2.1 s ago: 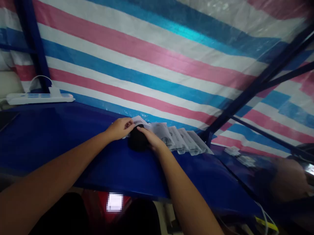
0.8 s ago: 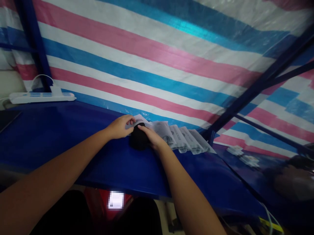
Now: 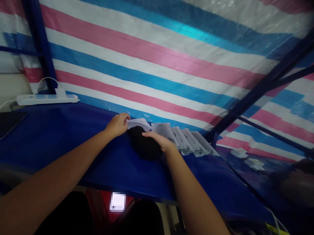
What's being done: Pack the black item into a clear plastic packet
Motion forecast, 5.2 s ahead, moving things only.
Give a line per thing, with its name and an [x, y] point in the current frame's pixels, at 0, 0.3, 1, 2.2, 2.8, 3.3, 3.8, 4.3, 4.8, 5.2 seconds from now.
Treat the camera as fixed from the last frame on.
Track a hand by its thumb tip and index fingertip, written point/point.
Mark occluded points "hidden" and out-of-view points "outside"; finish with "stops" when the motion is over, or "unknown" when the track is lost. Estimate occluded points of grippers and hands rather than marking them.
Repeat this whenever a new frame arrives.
left hand: [125, 124]/[130, 122] [125, 124]/[129, 122] [127, 126]/[132, 124] [133, 126]/[133, 126] [133, 128]/[134, 127] [134, 130]/[135, 129] [134, 133]/[137, 130] stops
right hand: [142, 134]/[139, 136] [144, 132]/[142, 135] [144, 127]/[142, 131] stops

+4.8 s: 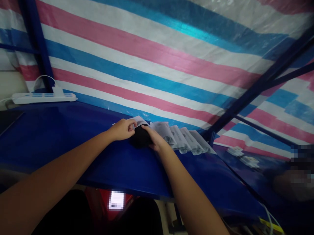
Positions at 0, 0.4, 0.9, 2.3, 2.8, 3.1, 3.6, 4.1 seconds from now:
black fabric item: [141, 136] [141, 136] [140, 135] hidden [145, 134] [138, 127] [142, 125] [136, 122]
left hand: [133, 131]/[136, 129] [133, 132]/[136, 129] [133, 131]/[137, 129] [143, 140]/[149, 136] [138, 134]/[144, 133] [144, 141]/[150, 139] [136, 128]/[139, 123] [140, 131]/[143, 130]
right hand: [141, 126]/[140, 130] [141, 126]/[140, 130] [142, 126]/[141, 128] [146, 126]/[148, 127] [146, 129]/[146, 128] [141, 129]/[143, 129] [136, 129]/[137, 130] [137, 131]/[137, 127]

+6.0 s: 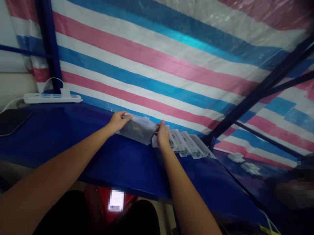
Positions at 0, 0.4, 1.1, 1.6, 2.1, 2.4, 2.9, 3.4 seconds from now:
black fabric item: [137, 131] [138, 131] [129, 132] [132, 133] [121, 121] [121, 122] [123, 126] [119, 128]
clear plastic packet: [138, 129] [138, 129] [137, 131] [138, 133] [122, 119] [122, 120] [124, 125] [119, 126]
left hand: [132, 117]/[131, 118] [130, 115]/[130, 116] [130, 115]/[129, 118] [132, 115]/[131, 119] [109, 105]/[109, 107] [108, 105]/[109, 106] [127, 114]/[119, 117] [131, 139]/[134, 136]
right hand: [161, 122]/[155, 127] [155, 123]/[155, 128] [129, 119]/[131, 117] [135, 116]/[133, 118] [140, 119]/[139, 120] [141, 119]/[140, 120] [141, 125]/[137, 123] [139, 131]/[133, 129]

